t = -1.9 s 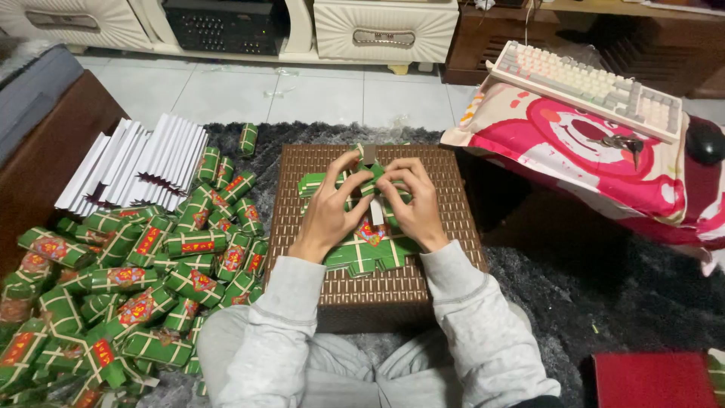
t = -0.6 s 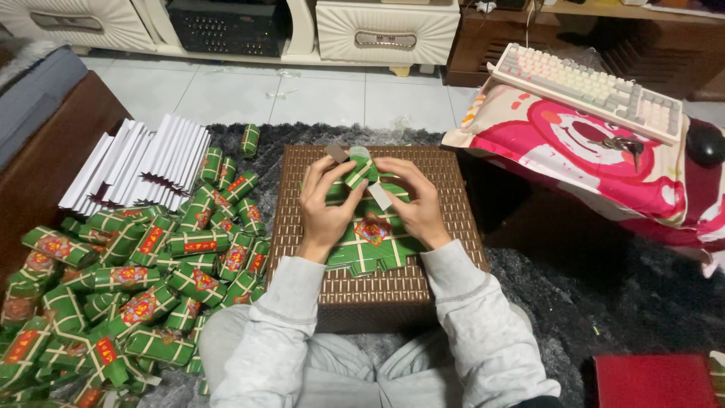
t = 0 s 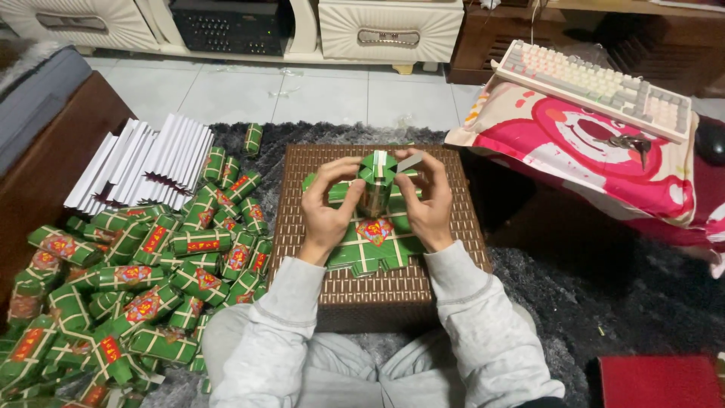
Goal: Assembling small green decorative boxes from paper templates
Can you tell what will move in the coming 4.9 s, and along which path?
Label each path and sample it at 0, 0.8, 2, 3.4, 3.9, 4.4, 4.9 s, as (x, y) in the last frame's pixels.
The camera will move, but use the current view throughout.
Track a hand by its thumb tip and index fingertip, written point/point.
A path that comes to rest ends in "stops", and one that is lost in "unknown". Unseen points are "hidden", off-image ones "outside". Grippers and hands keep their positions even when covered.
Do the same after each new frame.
green cylindrical paper box: (377, 181) (377, 183) (379, 186) (369, 162) stops
left hand: (363, 181)/(357, 166) (367, 184)/(371, 177) (370, 189)/(373, 183) (365, 177)/(362, 186) (365, 179)/(361, 188) (362, 179)/(362, 190) (369, 184)/(368, 192)
right hand: (397, 175)/(411, 148) (391, 178)/(390, 169) (405, 182)/(391, 173) (377, 185)/(380, 186) (380, 185)/(380, 185) (380, 185)/(379, 184) (384, 184)/(386, 187)

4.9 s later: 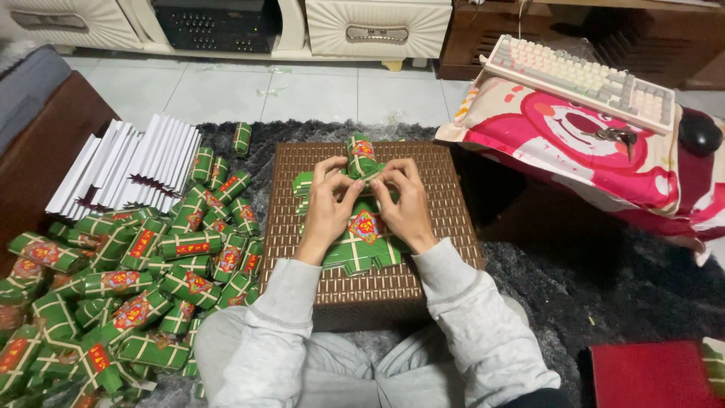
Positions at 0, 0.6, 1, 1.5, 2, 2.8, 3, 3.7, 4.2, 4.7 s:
green cylindrical paper box: (362, 159) (363, 160) (362, 161) (363, 158) (356, 161) (363, 179) (363, 179) (359, 180) (352, 178) (360, 175)
left hand: (359, 182)/(358, 190) (366, 188)/(360, 192) (365, 184)/(359, 190) (363, 186)/(357, 190) (340, 160)/(312, 159) (365, 219)/(350, 168) (365, 222)/(350, 172) (364, 218)/(346, 171) (351, 193)/(300, 144) (345, 182)/(330, 155)
right hand: (374, 182)/(377, 185) (376, 181)/(379, 185) (377, 177)/(380, 181) (378, 176)/(380, 179) (371, 184)/(374, 180) (359, 209)/(371, 172) (359, 209)/(368, 171) (358, 212)/(368, 180) (362, 203)/(371, 159) (379, 181)/(386, 149)

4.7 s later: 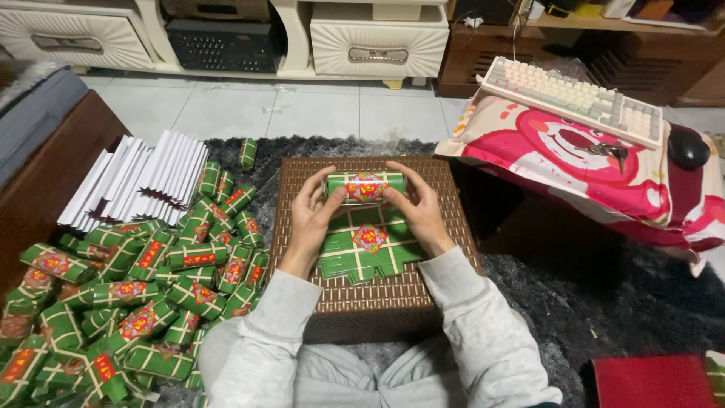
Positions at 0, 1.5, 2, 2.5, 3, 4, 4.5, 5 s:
flat green box template with grey back: (366, 231) (368, 221) (369, 219) (427, 118) (362, 177) (351, 176) (353, 181) (342, 183)
left hand: (350, 193)/(336, 168) (362, 183)/(356, 179) (353, 174)/(336, 165) (283, 161)/(310, 157) (357, 199)/(355, 197) (348, 192)/(358, 182) (359, 203)/(364, 199) (362, 218)/(367, 208)
right hand: (382, 192)/(389, 162) (378, 184)/(378, 170) (386, 177)/(384, 172) (473, 152)/(477, 144) (383, 197)/(383, 195) (381, 192)/(379, 183) (383, 204)/(370, 201) (384, 211)/(371, 208)

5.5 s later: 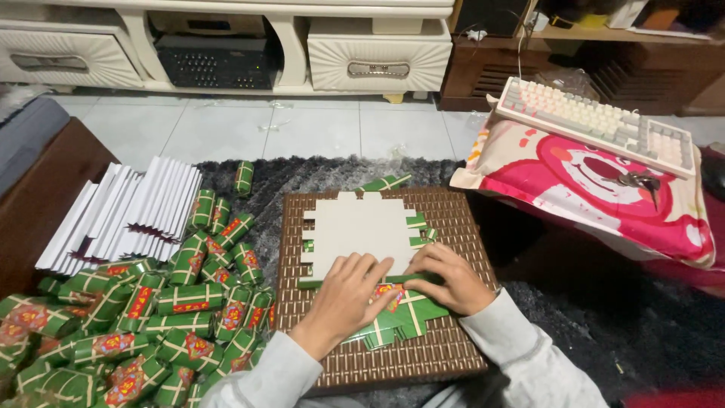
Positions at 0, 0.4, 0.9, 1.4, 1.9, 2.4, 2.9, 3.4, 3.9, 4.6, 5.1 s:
left hand: (401, 294)/(392, 262) (421, 290)/(405, 280) (412, 280)/(407, 273) (401, 279)/(401, 266) (394, 282)/(397, 270) (363, 307)/(353, 297) (319, 298)/(329, 301) (310, 307)/(326, 307) (347, 291)/(341, 293) (356, 300)/(354, 276) (361, 301)/(358, 296)
right hand: (407, 287)/(407, 275) (419, 284)/(407, 283) (416, 276)/(410, 273) (407, 270)/(410, 263) (398, 285)/(400, 272) (400, 287)/(402, 281) stops

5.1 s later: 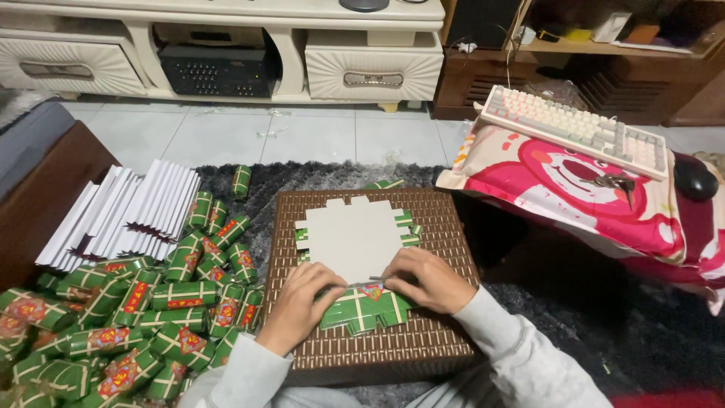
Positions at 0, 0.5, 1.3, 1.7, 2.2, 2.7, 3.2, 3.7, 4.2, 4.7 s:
flat green box template with grey back: (353, 240) (357, 238) (354, 239) (350, 237) (358, 235) (365, 224) (354, 234) stops
left hand: (346, 294)/(343, 290) (358, 294)/(356, 287) (362, 289)/(358, 286) (357, 278)/(362, 269) (312, 258)/(297, 261) (348, 286)/(345, 268) (357, 277)/(354, 270) (355, 278)/(341, 266) (346, 280)/(349, 271) (357, 283)/(363, 274)
right hand: (386, 283)/(386, 280) (383, 283)/(386, 279) (382, 283)/(383, 283) (375, 281)/(372, 267) (405, 242)/(441, 199) (401, 257)/(385, 256) (376, 277)/(377, 275) (361, 279)/(373, 261) (371, 281)/(375, 258) (377, 280)/(374, 258)

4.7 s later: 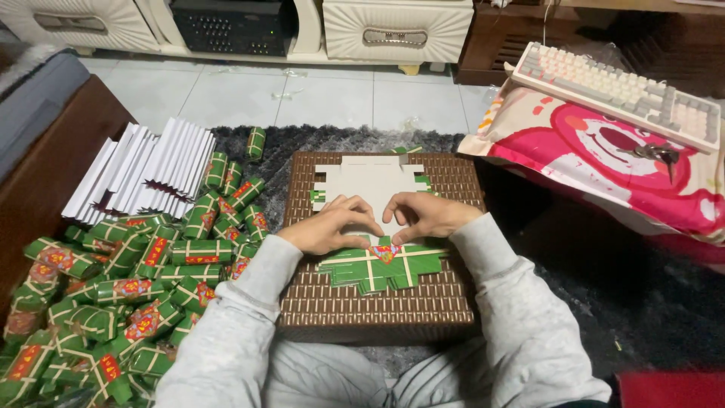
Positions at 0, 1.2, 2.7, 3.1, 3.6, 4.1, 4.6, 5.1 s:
flat green box template with grey back: (370, 196) (392, 176) (396, 193) (394, 191) (394, 195) (391, 191) stops
left hand: (375, 247)/(381, 238) (364, 198)/(370, 193) (359, 221)/(355, 220) (356, 215)/(353, 218) (367, 223)/(362, 217) (361, 217)/(358, 211) (360, 221)/(363, 210) (373, 221)/(372, 211)
right hand: (394, 245)/(392, 223) (409, 200)/(410, 198) (363, 225)/(375, 222) (366, 232)/(372, 222) (382, 213)/(380, 203) (374, 222)/(374, 222) (368, 217)/(373, 203) (376, 218)/(375, 193)

